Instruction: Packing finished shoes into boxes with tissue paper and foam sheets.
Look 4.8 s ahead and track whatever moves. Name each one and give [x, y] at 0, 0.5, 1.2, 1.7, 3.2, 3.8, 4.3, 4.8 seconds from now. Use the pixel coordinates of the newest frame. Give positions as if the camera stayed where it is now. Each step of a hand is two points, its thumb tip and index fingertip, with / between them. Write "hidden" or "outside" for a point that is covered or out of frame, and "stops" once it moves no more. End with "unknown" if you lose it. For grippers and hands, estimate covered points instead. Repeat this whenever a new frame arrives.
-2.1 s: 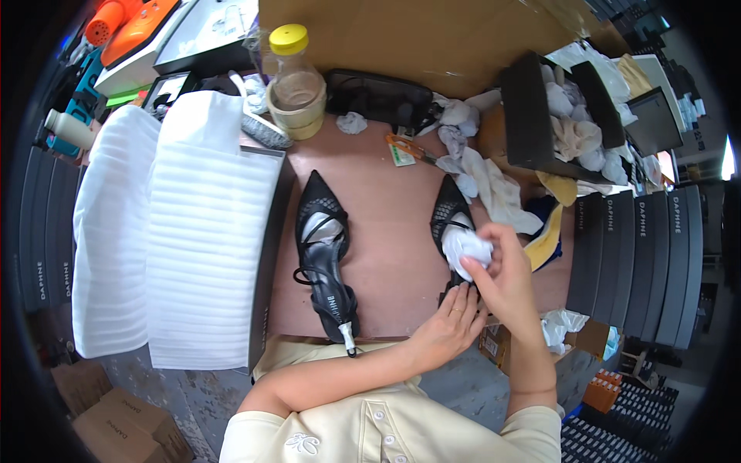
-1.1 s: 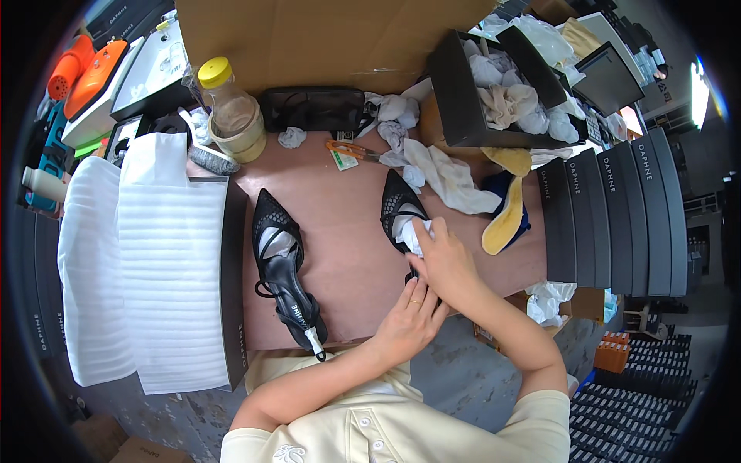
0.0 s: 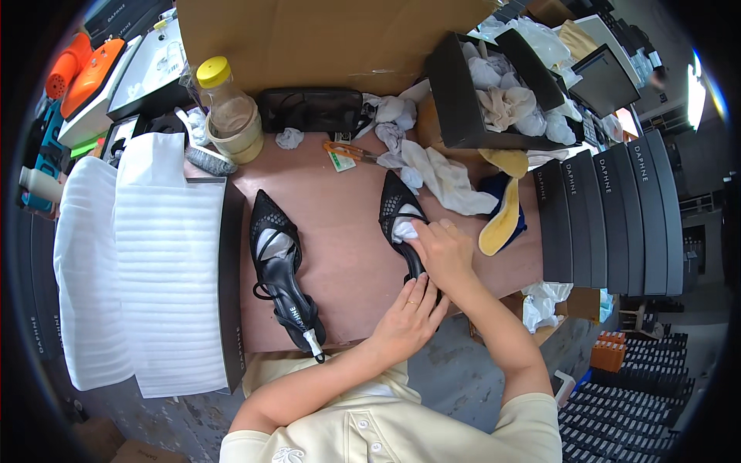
black slingback shoe: [279, 270] [279, 270] [279, 270] [279, 270] [274, 246] [494, 300] [413, 322] [387, 326]
black slingback shoe: [405, 234] [409, 239] [425, 278] stops
crumpled white cloth: [405, 230] [414, 182] [414, 182] [414, 182] hidden hidden hidden hidden
white ribbed foam sheet: [139, 275] [139, 275] [140, 282] [132, 289] [153, 296] stops
white tissue shoe bag: hidden hidden hidden hidden [185, 152] [411, 130] [340, 228] [321, 245]
left hand: [431, 318]/[446, 294] [429, 320]/[443, 295] [143, 370]/[115, 340] [95, 327]/[75, 327] [145, 178]/[142, 168] [417, 217]/[434, 214] [275, 238]/[321, 182] [274, 260]/[304, 197]
right hand: [414, 246]/[416, 228] [410, 225]/[419, 192] [186, 365]/[156, 349] [165, 354]/[153, 320] [276, 313]/[286, 259] [531, 376]/[498, 360] [489, 380]/[444, 377] [481, 390]/[419, 376]

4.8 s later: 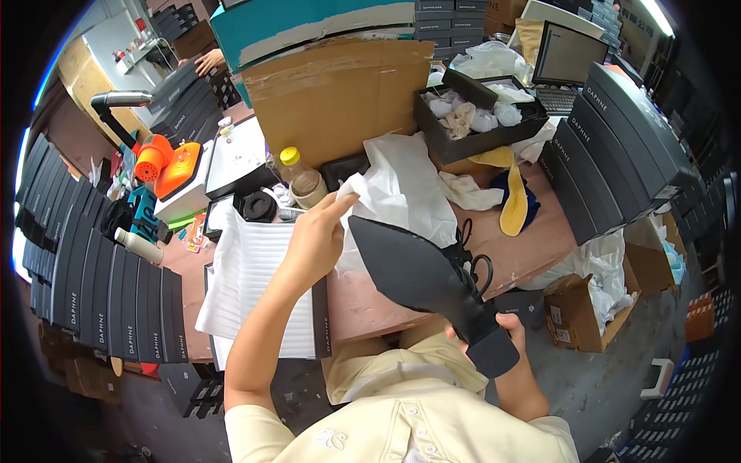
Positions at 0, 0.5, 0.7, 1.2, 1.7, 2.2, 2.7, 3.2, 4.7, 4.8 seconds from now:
black slingback shoe: [426, 284] [422, 299] [422, 295] [442, 288] [476, 280] [480, 311] [501, 280] [470, 241] [376, 265] [376, 261]
white tissue shoe bag: [365, 220] [380, 236] [372, 233] [377, 248] [378, 248] [384, 266] [387, 267] [387, 279] [396, 327] [402, 331]
left hand: [342, 232]/[352, 197] [362, 220]/[364, 250] [387, 238]/[365, 251] [370, 250]/[376, 222] [437, 274]/[437, 241] [450, 285]/[445, 272] [439, 310]/[431, 291] [375, 263]/[375, 261] [406, 285]/[410, 268] [405, 284]/[408, 267]
right hand: [503, 311]/[452, 310] [488, 324]/[445, 317] [485, 320]/[444, 315] [498, 314]/[458, 316] [478, 321]/[481, 273] [463, 310]/[457, 279] [493, 272]/[486, 262] [516, 259]/[499, 247] [327, 302]/[296, 267] [299, 319]/[259, 282]

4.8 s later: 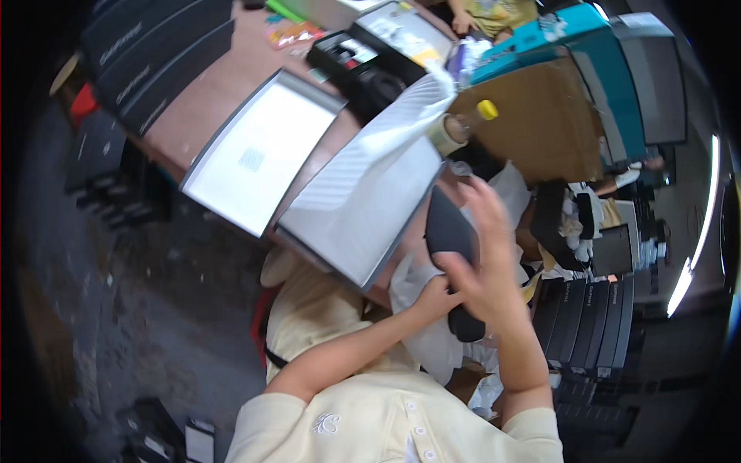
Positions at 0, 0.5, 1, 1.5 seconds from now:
black slingback shoe: [452, 249] [432, 254] [418, 274] [416, 262]
white ribbed foam sheet: [365, 185] [360, 143] [301, 193] [299, 177]
white tissue shoe bag: [423, 318] [401, 294] [390, 298] [392, 289]
black cloth pad: hidden hidden [375, 96] [364, 76]
left hand: [474, 292]/[476, 280] [443, 297]/[451, 287] [429, 304]/[435, 300] [433, 290]/[435, 292]
right hand: [441, 255]/[462, 190] [431, 59]/[430, 57] [331, 125]/[342, 108] [363, 99]/[376, 73]

